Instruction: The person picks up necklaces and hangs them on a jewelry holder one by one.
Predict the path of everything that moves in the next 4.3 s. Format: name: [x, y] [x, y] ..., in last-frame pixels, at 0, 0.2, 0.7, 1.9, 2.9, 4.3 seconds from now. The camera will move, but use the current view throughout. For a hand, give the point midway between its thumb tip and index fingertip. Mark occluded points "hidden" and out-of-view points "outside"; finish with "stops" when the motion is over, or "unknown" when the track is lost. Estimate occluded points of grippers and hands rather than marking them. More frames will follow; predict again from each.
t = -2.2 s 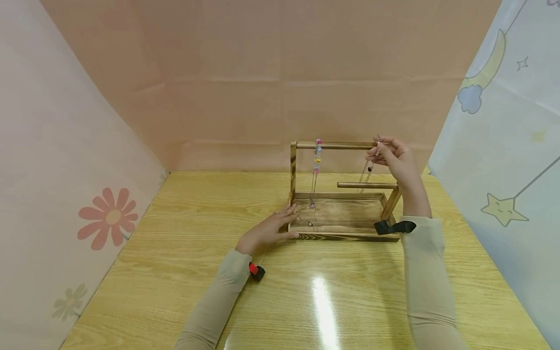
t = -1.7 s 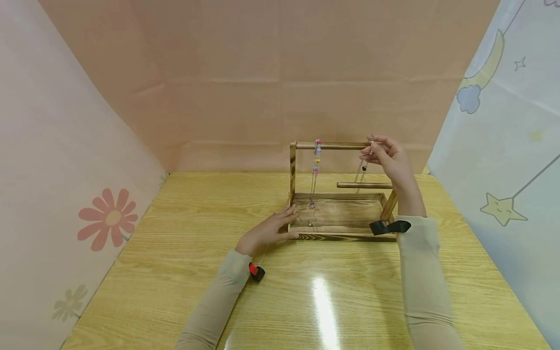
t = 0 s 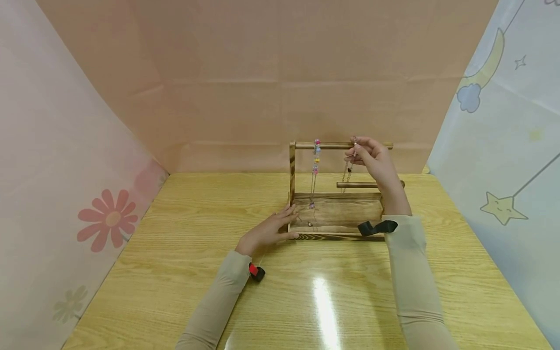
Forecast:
right hand: [358, 142] [357, 142] [354, 143] [351, 152] [352, 156] [355, 167]

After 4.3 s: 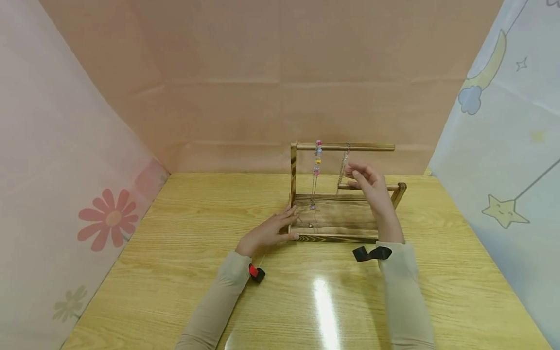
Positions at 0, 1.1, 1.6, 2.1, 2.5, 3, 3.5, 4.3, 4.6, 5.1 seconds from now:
right hand: [357, 168] [343, 175] [337, 178] [329, 183] [324, 187] [317, 192] [315, 196] [311, 204] [311, 206] [310, 210]

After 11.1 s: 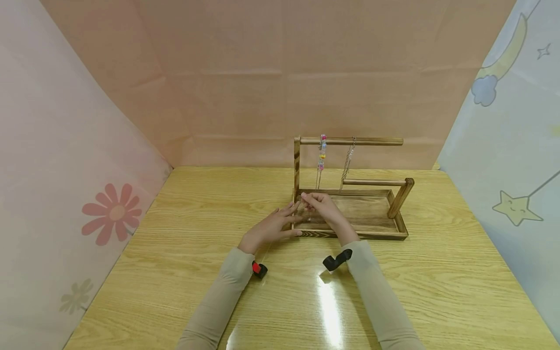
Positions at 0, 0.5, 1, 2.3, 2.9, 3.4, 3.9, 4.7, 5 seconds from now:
thin chain necklace with small metallic pendant: [310, 211] [310, 211] [310, 210] [311, 204] [313, 201] [315, 198] [316, 197] [320, 192] [324, 189]
right hand: [306, 201] [306, 201] [307, 197] [311, 189] [315, 187] [317, 185] [318, 182] [323, 173] [326, 169]

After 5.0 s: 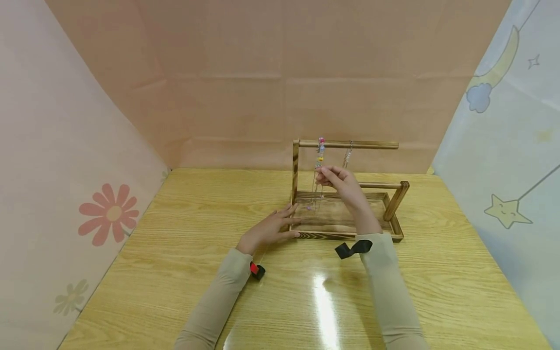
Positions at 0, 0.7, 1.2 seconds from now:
thin chain necklace with small metallic pendant: [322, 191] [326, 183] [331, 176]
right hand: [324, 171] [331, 160] [338, 152]

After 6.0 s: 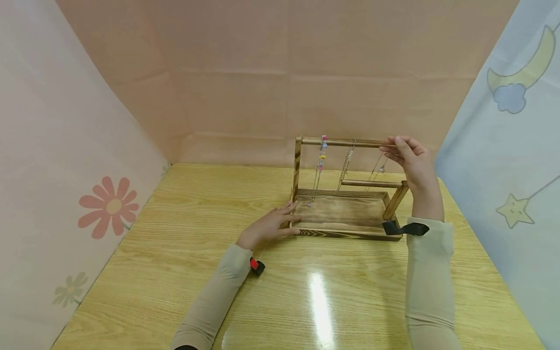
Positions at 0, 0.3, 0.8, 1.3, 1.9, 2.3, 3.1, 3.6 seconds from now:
thin chain necklace with small metallic pendant: [381, 165] [386, 165] [389, 166] [394, 166] [395, 164] [394, 163] [386, 160] [380, 161]
right hand: [400, 138] [405, 138] [411, 139] [416, 139] [416, 137] [414, 133] [403, 132] [394, 133]

